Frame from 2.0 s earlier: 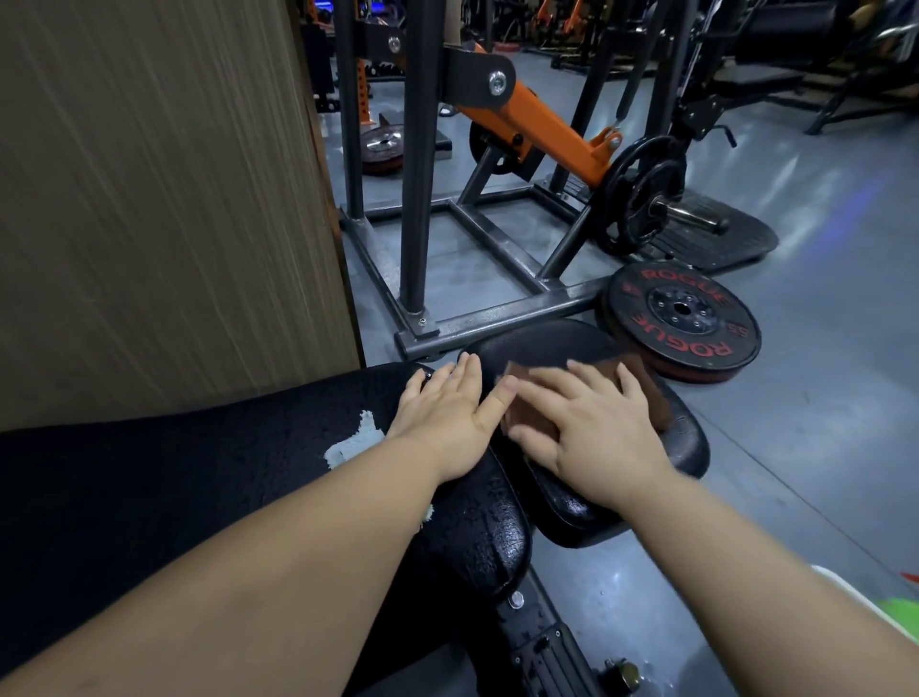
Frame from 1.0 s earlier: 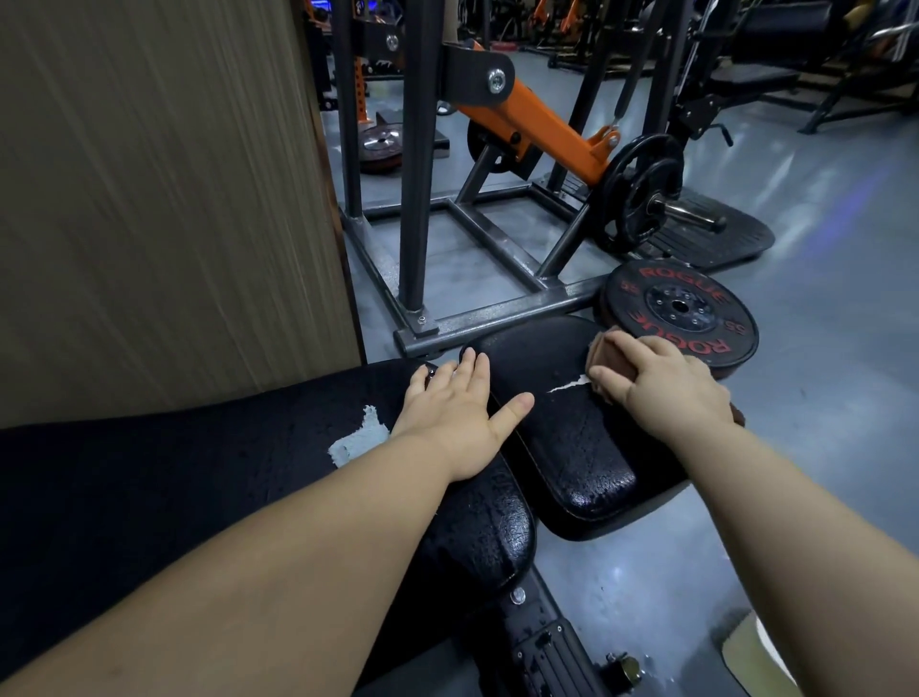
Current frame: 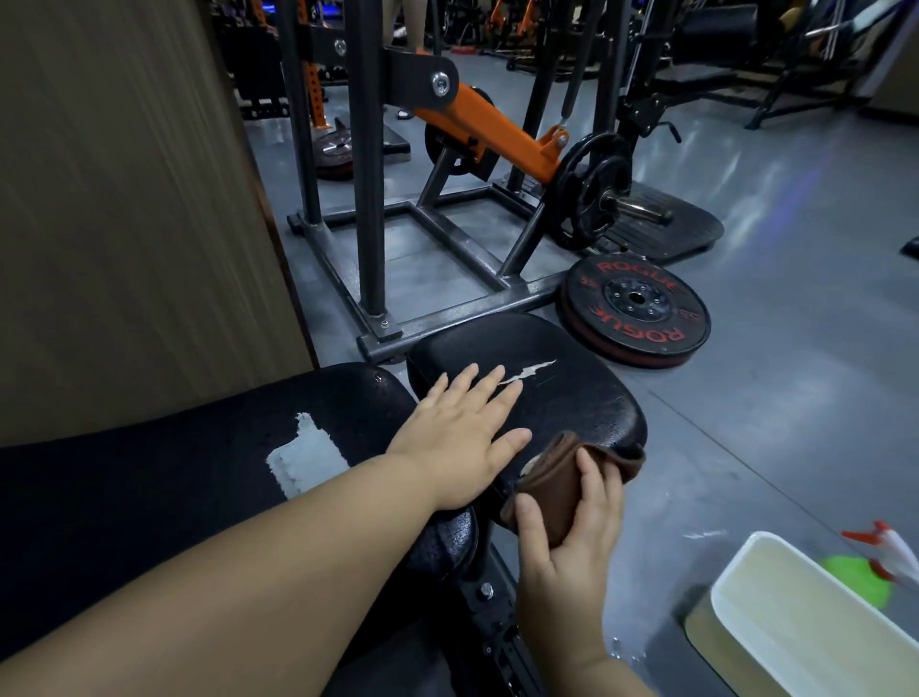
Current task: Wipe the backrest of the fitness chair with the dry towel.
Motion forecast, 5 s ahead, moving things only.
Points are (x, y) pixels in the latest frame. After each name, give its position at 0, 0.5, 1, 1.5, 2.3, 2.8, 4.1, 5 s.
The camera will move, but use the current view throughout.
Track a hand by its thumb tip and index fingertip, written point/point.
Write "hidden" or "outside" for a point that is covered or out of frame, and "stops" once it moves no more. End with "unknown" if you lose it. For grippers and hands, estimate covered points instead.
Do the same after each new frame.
brown towel: (563, 477) (623, 427) (602, 448) (637, 414) (616, 365) (602, 360) (538, 307) (507, 302)
right hand: (521, 500)/(573, 443) (607, 420)/(646, 396) (561, 447)/(616, 414) (600, 408)/(631, 377) (599, 373)/(611, 355) (573, 368)/(603, 347) (531, 315)/(544, 306) (506, 310)/(510, 300)

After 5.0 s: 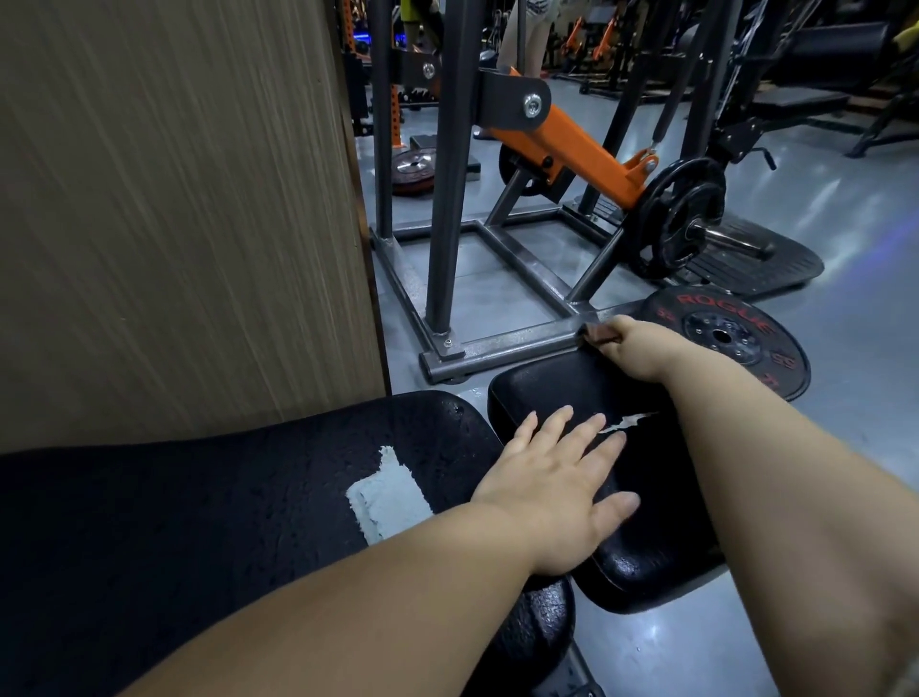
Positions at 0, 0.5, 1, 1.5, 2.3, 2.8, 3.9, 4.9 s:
brown towel: (599, 335) (589, 334) (515, 354) (475, 375) (474, 398) (486, 385) (505, 410) (538, 454)
left hand: (628, 490)/(619, 424) (518, 449)/(487, 391) (509, 448)/(479, 395) (508, 449)/(476, 390) (471, 437)/(442, 384) (468, 440)/(441, 383) (460, 429)/(462, 374) (464, 427)/(475, 376)
right hand: (598, 344)/(601, 333) (596, 340)/(595, 331) (515, 355)/(509, 353) (481, 381)/(466, 375) (472, 393)/(476, 405) (481, 405)/(474, 357) (527, 465)/(494, 401) (562, 536)/(528, 457)

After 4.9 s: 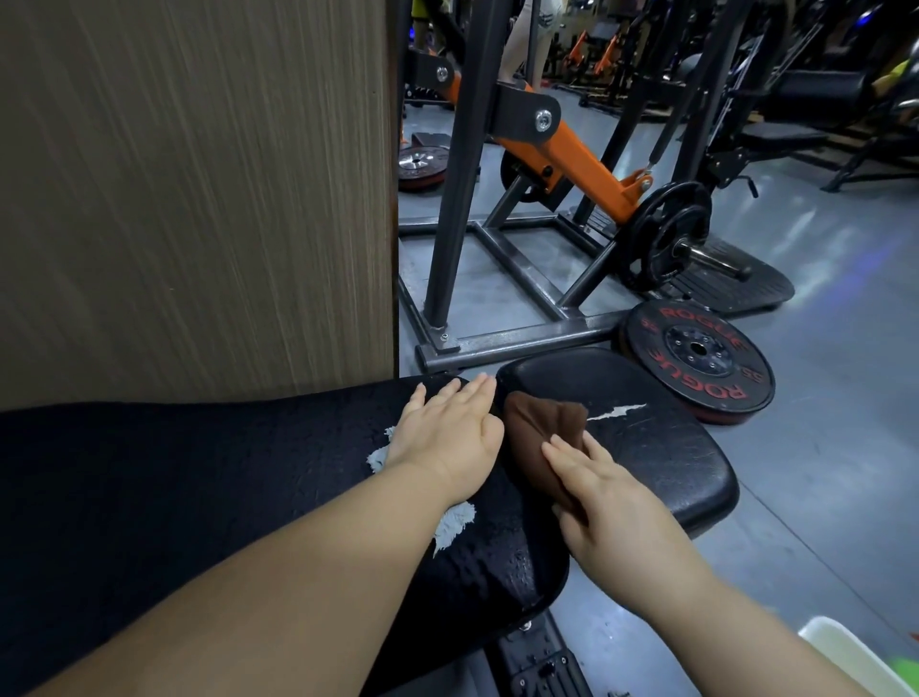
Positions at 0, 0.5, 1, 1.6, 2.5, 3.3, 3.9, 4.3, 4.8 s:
brown towel: (544, 434) (517, 390) (543, 434) (564, 464) (574, 481) (559, 459) (558, 457) (618, 521) (630, 503)
left hand: (480, 408)/(490, 366) (479, 408)/(487, 369) (482, 407)/(491, 369) (491, 404)/(499, 377) (496, 403)/(496, 376) (497, 404)/(497, 376) (500, 407)/(496, 381) (520, 428)/(510, 391) (574, 467)/(571, 419)
right hand: (561, 504)/(536, 436) (528, 435)/(515, 387) (554, 494)/(546, 441) (584, 558)/(567, 488) (593, 583)/(575, 506) (584, 556)/(568, 484) (579, 540)/(569, 478) (657, 573)/(650, 506) (594, 535)/(621, 480)

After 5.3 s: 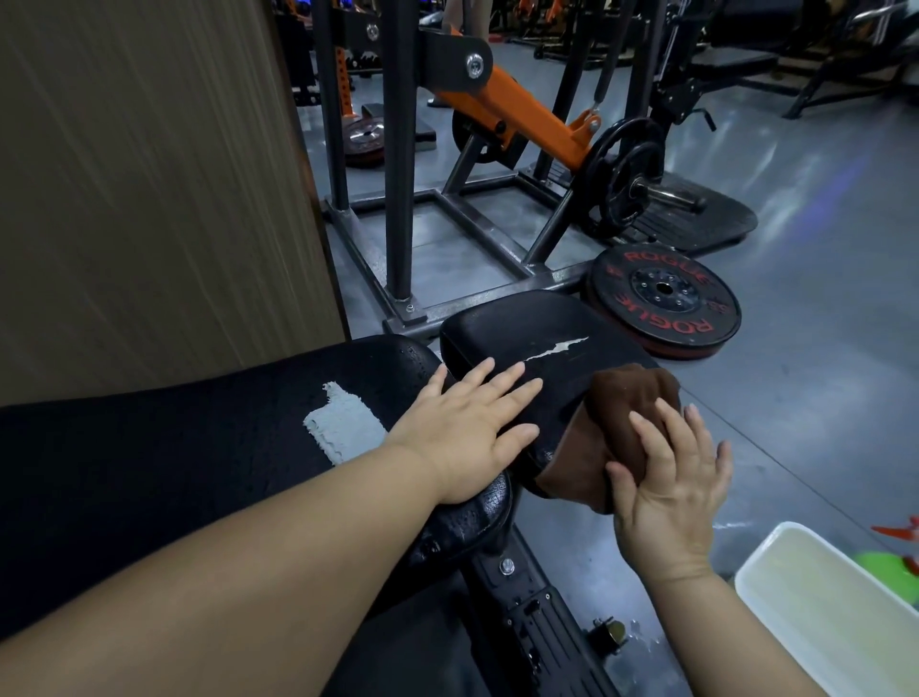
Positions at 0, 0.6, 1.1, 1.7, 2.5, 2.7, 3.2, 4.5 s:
brown towel: (609, 431) (588, 436) (602, 433) (657, 415) (619, 433) (643, 407) (588, 415) (516, 374)
left hand: (530, 422)/(538, 372) (536, 421)/(539, 372) (534, 421)/(537, 374) (536, 420)/(539, 373) (536, 422)/(537, 373) (538, 421)/(539, 372) (538, 425)/(538, 373) (439, 397)/(428, 360)
right hand: (616, 448)/(636, 412) (591, 461)/(608, 438) (597, 458)/(614, 435) (650, 438)/(666, 420) (600, 461)/(622, 447) (636, 416)/(653, 401) (580, 447)/(588, 406) (509, 391)/(496, 345)

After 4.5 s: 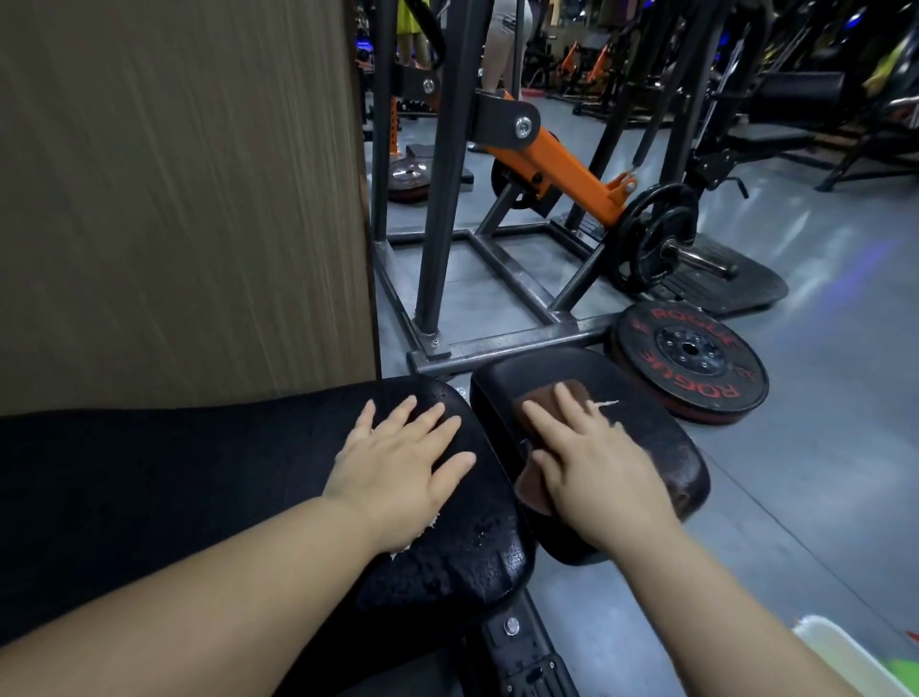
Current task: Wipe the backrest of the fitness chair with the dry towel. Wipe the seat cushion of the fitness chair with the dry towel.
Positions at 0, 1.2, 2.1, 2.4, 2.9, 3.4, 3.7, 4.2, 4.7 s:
brown towel: (546, 431) (564, 360) (610, 509) (696, 524) (630, 435) (611, 441) (617, 408) (607, 410) (498, 423)
light blue cloth: (405, 543) (405, 543) (491, 449) (594, 398) hidden hidden hidden hidden (595, 403)
left hand: (470, 449)/(460, 407) (466, 445)/(457, 407) (460, 428)/(469, 419) (571, 389)/(565, 381) (671, 372)/(618, 407) (597, 389)/(577, 414) (613, 411)/(576, 424) (594, 398)/(572, 360) (390, 471)/(374, 424)
right hand: (537, 448)/(528, 399) (567, 366)/(565, 336) (628, 540)/(617, 484) (723, 513)/(732, 466) (639, 402)/(670, 368) (642, 413)/(604, 396) (645, 390)/(618, 367) (643, 379)/(608, 365) (518, 463)/(507, 391)

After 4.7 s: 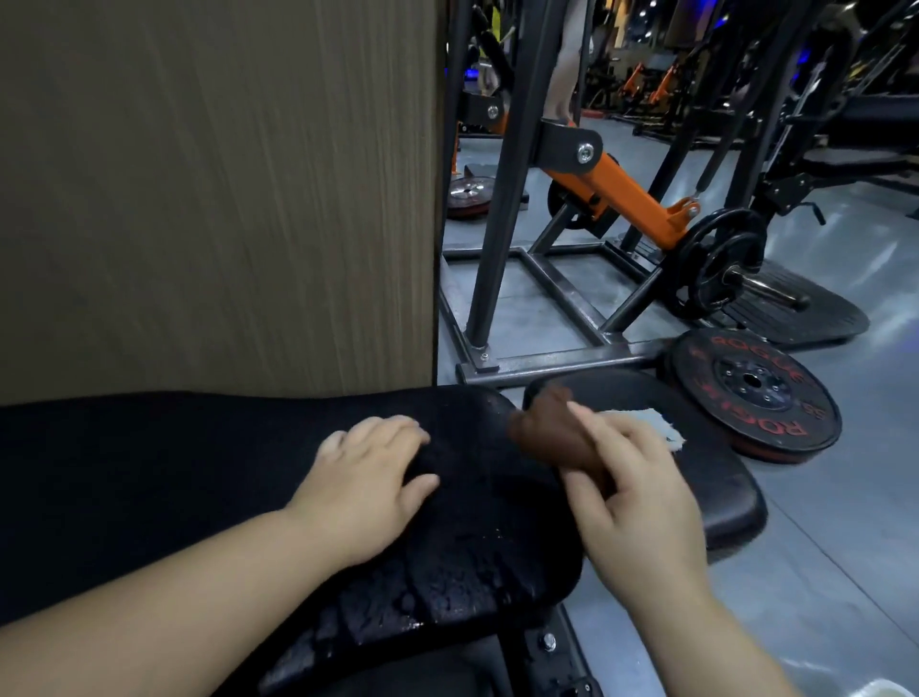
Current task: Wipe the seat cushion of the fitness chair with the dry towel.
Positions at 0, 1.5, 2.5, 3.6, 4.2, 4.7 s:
brown towel: (553, 433) (442, 375) (476, 491) (427, 473) (382, 492) (369, 378)
left hand: (450, 468)/(434, 426) (321, 488)/(324, 435) (320, 489)/(321, 434) (315, 484)/(318, 435) (317, 482)/(322, 434) (327, 488)/(323, 432)
right hand: (571, 472)/(563, 404) (451, 376)/(453, 360) (489, 530)/(486, 483) (438, 511)/(435, 468) (391, 516)/(388, 471) (378, 382)/(378, 353)

